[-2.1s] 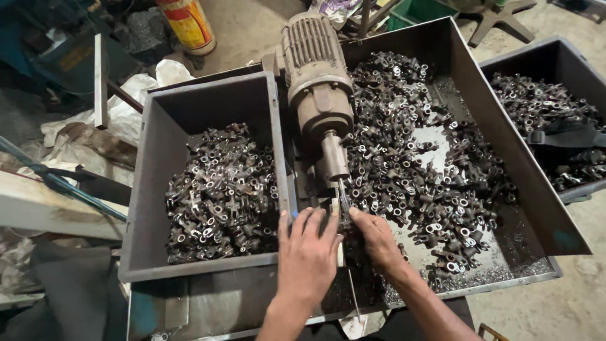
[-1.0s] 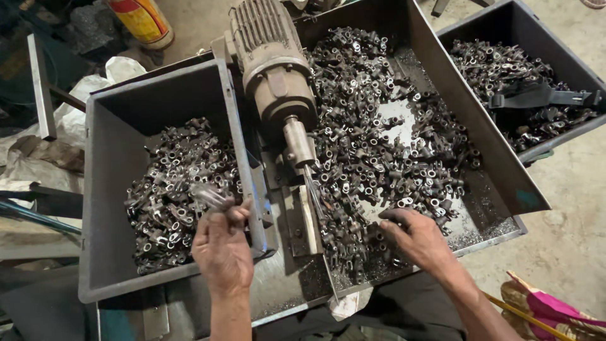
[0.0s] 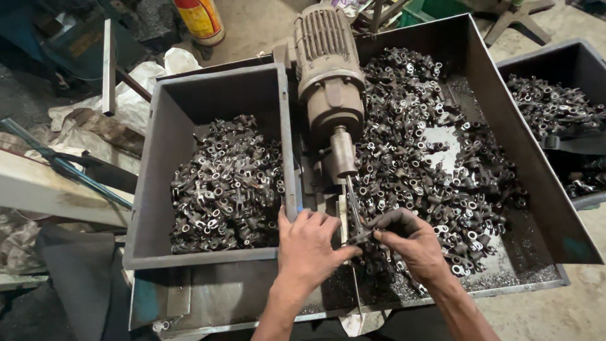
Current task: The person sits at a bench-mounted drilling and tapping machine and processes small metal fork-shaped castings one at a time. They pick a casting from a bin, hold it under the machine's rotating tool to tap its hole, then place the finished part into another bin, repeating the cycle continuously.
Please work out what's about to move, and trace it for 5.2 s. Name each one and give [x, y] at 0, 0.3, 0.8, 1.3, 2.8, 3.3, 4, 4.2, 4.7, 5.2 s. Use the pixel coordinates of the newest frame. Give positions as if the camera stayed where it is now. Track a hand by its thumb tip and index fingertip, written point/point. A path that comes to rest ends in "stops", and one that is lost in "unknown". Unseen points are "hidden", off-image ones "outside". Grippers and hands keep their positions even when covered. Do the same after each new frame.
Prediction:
dark metal fork casting: [363, 236] [360, 240] [363, 237] [361, 236] [356, 222] [356, 222] [360, 237] [267, 187] hidden hidden
dark metal fork casting: hidden hidden hidden hidden hidden hidden hidden hidden [376, 239] [358, 232]
left hand: [358, 255]/[336, 227] [353, 248]/[335, 225] [356, 244]/[339, 218] [348, 235]/[333, 226] [341, 231]/[345, 216] [345, 236]/[345, 217] [340, 240]/[341, 231] [283, 202]/[284, 191] [351, 246]/[334, 210] [353, 240]/[334, 224]
right hand: [380, 235]/[381, 228] [377, 240]/[375, 234] [371, 241]/[369, 221] [381, 240]/[376, 223] [376, 225]/[370, 209] [373, 226]/[370, 211] [377, 251]/[381, 231] [372, 243]/[387, 234] [391, 240]/[386, 229] [375, 233]/[369, 222]

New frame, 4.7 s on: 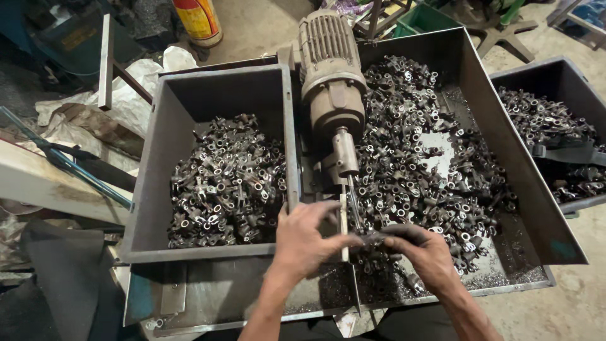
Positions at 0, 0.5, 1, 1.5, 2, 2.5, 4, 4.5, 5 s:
dark metal fork casting: [373, 240] [356, 232] [354, 216] [348, 214] [265, 192] hidden hidden hidden hidden
dark metal fork casting: hidden hidden hidden hidden hidden [442, 225] [350, 229] [345, 219] [340, 210]
left hand: [351, 244]/[334, 209] [352, 238]/[334, 223] [344, 223]/[331, 215] [336, 230]/[331, 217] [279, 207]/[283, 201] [333, 237]/[325, 218] [347, 236]/[330, 219] unknown
right hand: [388, 240]/[383, 230] [373, 233]/[367, 223] [367, 217]/[365, 203] [361, 220]/[361, 208] [413, 240]/[425, 221] [439, 225]/[449, 224] [369, 236]/[365, 223] [354, 210]/[351, 203] [361, 222]/[355, 213]

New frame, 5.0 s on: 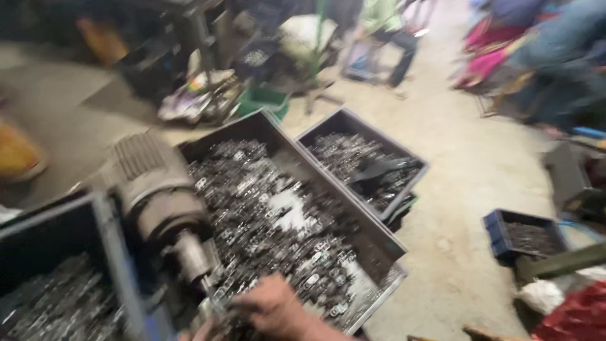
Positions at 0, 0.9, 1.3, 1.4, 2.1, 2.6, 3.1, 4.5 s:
dark metal fork casting: [216, 314] [229, 319] [169, 332] hidden hidden hidden hidden hidden
dark metal fork casting: hidden hidden hidden hidden [258, 323] [233, 326] [227, 318] hidden
left hand: [219, 336]/[210, 311] outside/[216, 330] outside/[181, 336] outside/[151, 335] outside/[213, 338] [221, 340]/[206, 330] [217, 332]/[203, 326] outside/[207, 325]
right hand: [241, 315]/[231, 309] [243, 314]/[238, 307] [267, 320]/[258, 304] [264, 316]/[259, 300] [270, 315]/[262, 306] [249, 319]/[243, 300] [235, 311]/[229, 297] [266, 327]/[258, 320]

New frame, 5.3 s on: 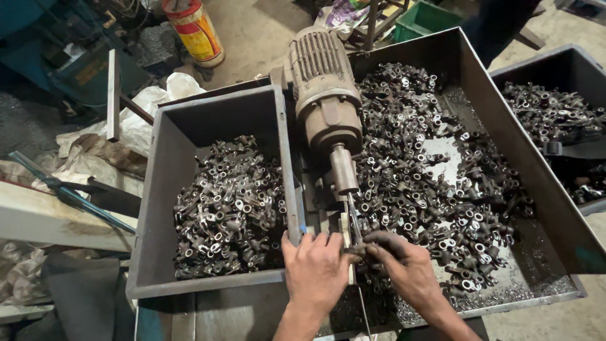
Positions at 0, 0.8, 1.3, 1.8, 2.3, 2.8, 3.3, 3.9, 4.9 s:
dark metal fork casting: hidden hidden hidden hidden hidden [441, 270] [374, 266] [359, 250] [358, 239]
left hand: [352, 257]/[338, 244] [350, 249]/[342, 241] [350, 254]/[345, 232] [343, 261]/[338, 252] [287, 234]/[294, 221] [323, 240]/[319, 229] [363, 285]/[342, 236] [356, 260]/[340, 246] [348, 249]/[347, 233]
right hand: [374, 250]/[367, 239] [372, 225]/[359, 248] [370, 226]/[355, 244] [369, 236]/[359, 256] [444, 260]/[453, 246] [433, 279]/[447, 267] [393, 266]/[386, 256] [377, 248]/[372, 238] [368, 222]/[356, 243]

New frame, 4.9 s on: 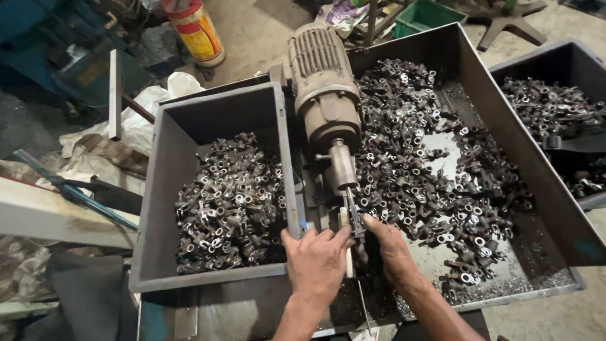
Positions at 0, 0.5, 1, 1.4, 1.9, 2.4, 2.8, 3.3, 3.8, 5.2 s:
dark metal fork casting: [358, 234] [357, 236] [359, 257] hidden hidden hidden hidden hidden hidden hidden
dark metal fork casting: hidden hidden hidden [399, 256] [372, 259] [359, 242] [357, 237] [355, 232] [330, 242] hidden
left hand: [347, 243]/[347, 228] [351, 245]/[345, 230] [347, 260]/[346, 249] [294, 222]/[298, 212] [362, 271]/[340, 233] [357, 254]/[338, 237] [353, 246]/[335, 235] [350, 241]/[344, 230] [327, 235]/[331, 231] [351, 242]/[345, 232]
right hand: [368, 217]/[356, 237] [370, 219]/[356, 236] [404, 246]/[378, 274] [400, 257]/[411, 249] [392, 259]/[385, 250] [377, 243]/[372, 231] [365, 226]/[362, 241] [364, 214]/[355, 241] [389, 257]/[372, 277] [373, 233]/[369, 239]

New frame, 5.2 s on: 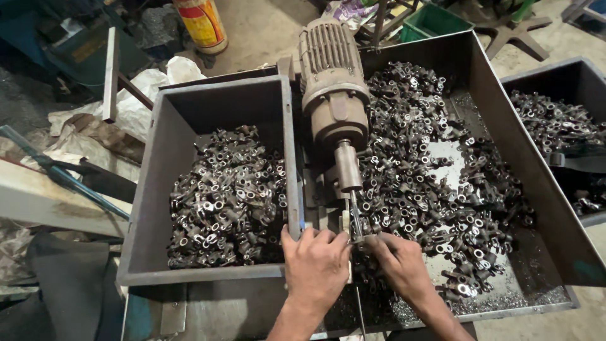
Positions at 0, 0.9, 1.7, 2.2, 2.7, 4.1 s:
dark metal fork casting: [360, 241] [348, 256] hidden hidden hidden hidden
dark metal fork casting: hidden hidden [393, 263] [360, 258] [354, 242] hidden
left hand: [350, 248]/[345, 236] [337, 259]/[332, 251] [349, 265]/[334, 234] [353, 273]/[341, 236] [345, 250]/[334, 231] [318, 236]/[316, 220]
right hand: [372, 239]/[367, 245] [358, 232]/[341, 257] [411, 266]/[406, 256] [377, 255]/[371, 245] [368, 240]/[364, 239] [440, 301]/[442, 287]

